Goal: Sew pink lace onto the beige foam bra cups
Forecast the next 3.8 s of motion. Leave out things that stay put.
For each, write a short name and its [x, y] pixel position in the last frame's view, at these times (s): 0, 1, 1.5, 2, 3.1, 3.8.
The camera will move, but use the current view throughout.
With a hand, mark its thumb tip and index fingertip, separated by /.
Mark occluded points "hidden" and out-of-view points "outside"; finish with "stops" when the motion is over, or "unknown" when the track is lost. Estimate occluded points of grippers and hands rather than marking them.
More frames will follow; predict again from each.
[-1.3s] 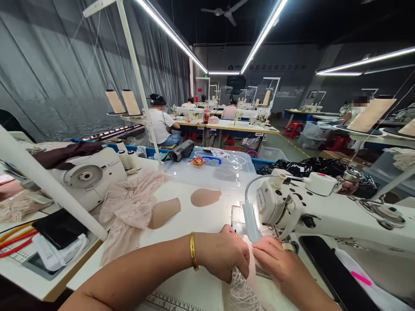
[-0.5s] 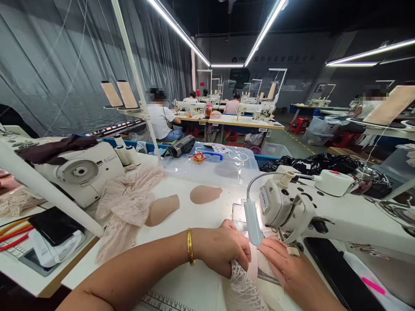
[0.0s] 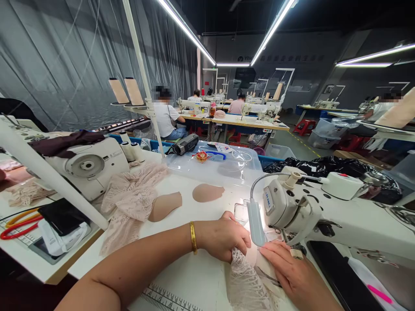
pink lace-covered bra cup: [248, 270] [252, 262] [259, 253] [258, 253] [258, 252] [257, 245]
left hand: [235, 255]/[232, 258] [232, 243]/[232, 249] [247, 243]/[243, 248] [240, 255]/[241, 249] [237, 245]/[236, 252] [235, 238]/[237, 245]
right hand: [278, 260]/[259, 251] [275, 268]/[262, 269] [278, 254]/[267, 244] [279, 254]/[268, 241] [273, 260]/[258, 243] [276, 256]/[260, 238]

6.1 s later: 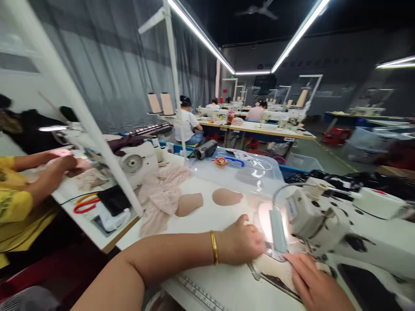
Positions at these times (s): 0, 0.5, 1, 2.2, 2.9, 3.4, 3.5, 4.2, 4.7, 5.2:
pink lace piece: hidden [162, 197] [219, 304] [237, 293] outside outside outside [269, 306] [256, 252] [242, 228]
beige foam bra cup: [226, 197] [226, 197] [226, 197] [231, 198] [229, 288] [239, 299] [237, 301] outside [260, 261] [266, 257]
left hand: [254, 249]/[254, 251] [170, 217]/[173, 215] [233, 284]/[227, 267] [232, 206]/[232, 199] [239, 277]/[236, 263] [260, 303]/[259, 254] outside/[262, 259] outside/[270, 287] [247, 264]/[242, 263] [256, 257]/[256, 260]

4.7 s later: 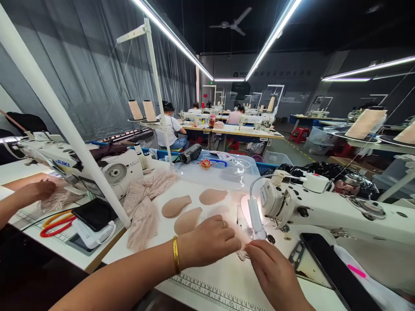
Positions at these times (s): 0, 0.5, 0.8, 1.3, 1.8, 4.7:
pink lace piece: [239, 238] [227, 222] [226, 222] [225, 222] [238, 225] [261, 279]
beige foam bra cup: [243, 245] [249, 240] [250, 241] [251, 241] [251, 241] [261, 272]
left hand: [233, 250]/[228, 250] [241, 245]/[240, 247] [241, 243]/[240, 245] [250, 246]/[243, 244] [250, 236]/[243, 234] [244, 306]/[240, 302]
right hand: [255, 254]/[247, 251] [265, 249]/[252, 246] [267, 249]/[255, 247] [268, 251]/[255, 245] [268, 246]/[256, 238] [265, 259]/[257, 260]

